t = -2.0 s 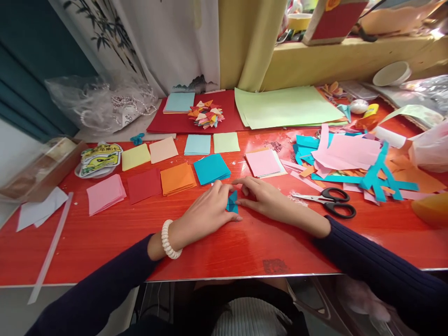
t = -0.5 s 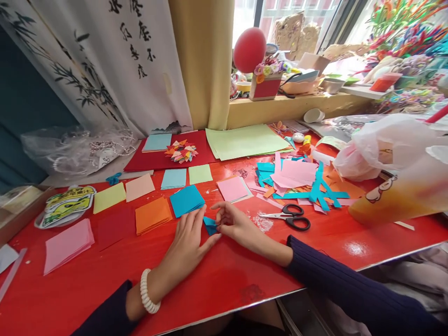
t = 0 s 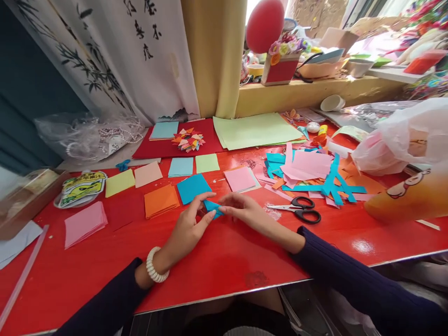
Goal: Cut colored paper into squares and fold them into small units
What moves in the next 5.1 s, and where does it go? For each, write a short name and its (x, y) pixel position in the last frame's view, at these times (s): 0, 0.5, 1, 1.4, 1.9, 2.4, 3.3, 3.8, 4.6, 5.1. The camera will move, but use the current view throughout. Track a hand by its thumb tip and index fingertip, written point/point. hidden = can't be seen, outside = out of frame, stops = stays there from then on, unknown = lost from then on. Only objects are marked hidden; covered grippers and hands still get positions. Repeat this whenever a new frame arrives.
left hand: (214, 210)/(215, 194) (215, 212)/(222, 203) (223, 226)/(225, 205) (219, 221)/(221, 209) (213, 209)/(215, 203) (215, 212)/(215, 205) (215, 212)/(214, 211) (214, 208)/(213, 214) (213, 209)/(214, 217) (213, 210)/(213, 219)
right hand: (221, 209)/(221, 205) (216, 215)/(218, 229) (215, 221)/(221, 233) (218, 218)/(213, 227) (216, 214)/(213, 212) (217, 212)/(215, 220) (214, 219)/(217, 228) (215, 217)/(218, 227) (214, 221)/(220, 232) (215, 223)/(219, 233)

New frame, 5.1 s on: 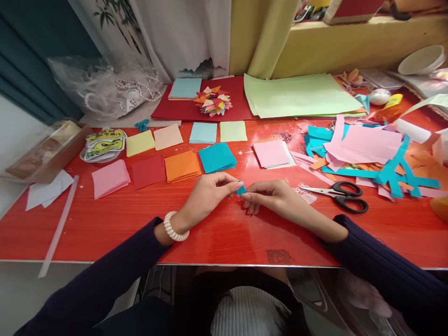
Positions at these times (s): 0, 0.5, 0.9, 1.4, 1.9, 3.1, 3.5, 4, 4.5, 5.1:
left hand: (244, 182)/(241, 192) (246, 184)/(243, 190) (246, 183)/(242, 195) (245, 182)/(242, 193) (246, 183)/(245, 187) (244, 184)/(247, 184) (244, 185)/(248, 182) (246, 183)/(243, 190) (242, 186)/(242, 192) (245, 180)/(236, 195)
right hand: (244, 195)/(245, 207) (244, 196)/(247, 208) (244, 194)/(248, 208) (246, 193)/(246, 207) (249, 187)/(250, 208) (246, 188)/(245, 199) (247, 190)/(249, 203) (252, 179)/(250, 197) (247, 188)/(246, 198) (253, 184)/(251, 194)

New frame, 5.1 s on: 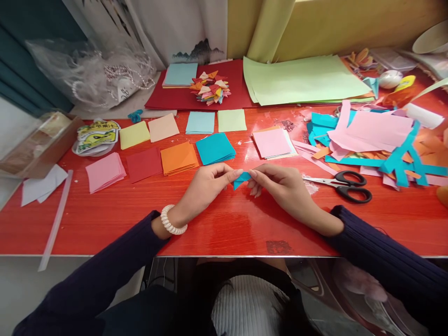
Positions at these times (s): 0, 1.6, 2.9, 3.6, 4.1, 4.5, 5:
small folded teal paper: (241, 179) (235, 165) (234, 172) (234, 173) (237, 177) (236, 170) (236, 174)
left hand: (244, 170)/(235, 186) (233, 167)/(233, 165) (237, 167)/(232, 178) (237, 179)/(240, 173) (232, 178)/(238, 179) (232, 162)/(234, 166) (240, 174)/(234, 180)

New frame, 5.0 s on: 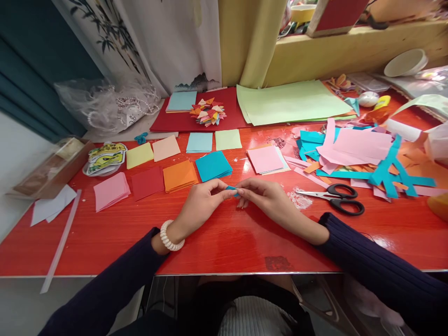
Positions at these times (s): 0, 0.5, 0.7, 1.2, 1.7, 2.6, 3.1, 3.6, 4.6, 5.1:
small folded teal paper: (232, 190) (233, 195) (232, 195) (230, 194) (229, 197) (231, 198) (230, 190) (232, 189) (231, 195) (229, 201)
left hand: (236, 191)/(231, 197) (236, 191)/(231, 201) (238, 191)/(231, 200) (233, 184)/(229, 194) (231, 185)/(230, 194) (238, 189)/(229, 199) (239, 191)/(225, 205) (239, 189)/(227, 204) (236, 191)/(229, 203) (234, 188)/(225, 203)
right hand: (240, 190)/(235, 194) (239, 191)/(240, 202) (239, 191)/(241, 201) (239, 189)/(239, 200) (238, 192)/(235, 200) (238, 193)/(240, 205) (240, 191)/(242, 202) (242, 190)/(247, 203) (239, 195)/(244, 208) (236, 200)/(244, 213)

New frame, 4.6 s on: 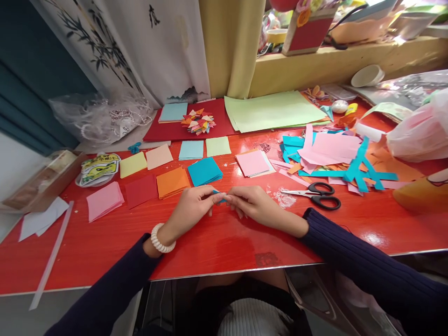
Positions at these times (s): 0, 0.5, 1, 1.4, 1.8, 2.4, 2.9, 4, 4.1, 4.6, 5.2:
small folded teal paper: (220, 197) (219, 203) (221, 201) (215, 199) (222, 206) (225, 212) (218, 208) (211, 209) stops
pink paper square: (253, 162) (253, 162) (253, 162) (253, 162) (248, 164) (264, 137) (257, 144) (237, 178) (235, 180) (231, 178) (228, 182)
left hand: (225, 193)/(220, 205) (223, 190)/(216, 205) (225, 191)/(221, 199) (220, 187)/(215, 198) (226, 204)/(220, 194) (221, 227)/(225, 213) (219, 236)/(224, 213) (222, 185)/(232, 179) (225, 189)/(232, 186) (229, 181)/(224, 177) (236, 188)/(231, 183)
right hand: (228, 197)/(233, 209) (225, 201)/(233, 213) (226, 199)/(235, 212) (233, 192)/(238, 199) (248, 172)/(255, 148) (269, 144)/(267, 135) (264, 143)/(258, 138) (241, 176)/(232, 175) (240, 177)/(232, 177) (234, 189)/(231, 189) (235, 185)/(236, 195)

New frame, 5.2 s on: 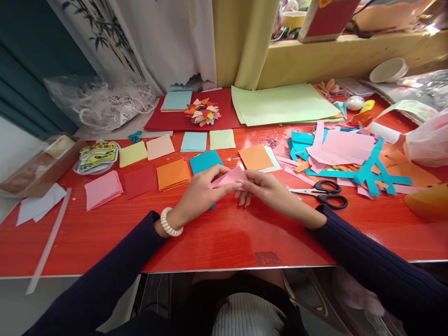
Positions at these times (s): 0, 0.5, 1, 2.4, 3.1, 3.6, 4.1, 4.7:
pink paper square: (231, 177) (231, 178) (232, 179) (225, 191) (225, 187) stops
left hand: (240, 184)/(234, 179) (238, 183)/(234, 180) (235, 182)/(234, 180) (233, 176)/(231, 182) (228, 170)/(227, 175) (227, 170)/(227, 174) (229, 172)/(228, 175) (233, 176)/(228, 183)
right hand: (239, 181)/(239, 191) (239, 181)/(238, 191) (239, 181)/(237, 191) (235, 190)/(239, 200) (238, 186)/(234, 197) stops

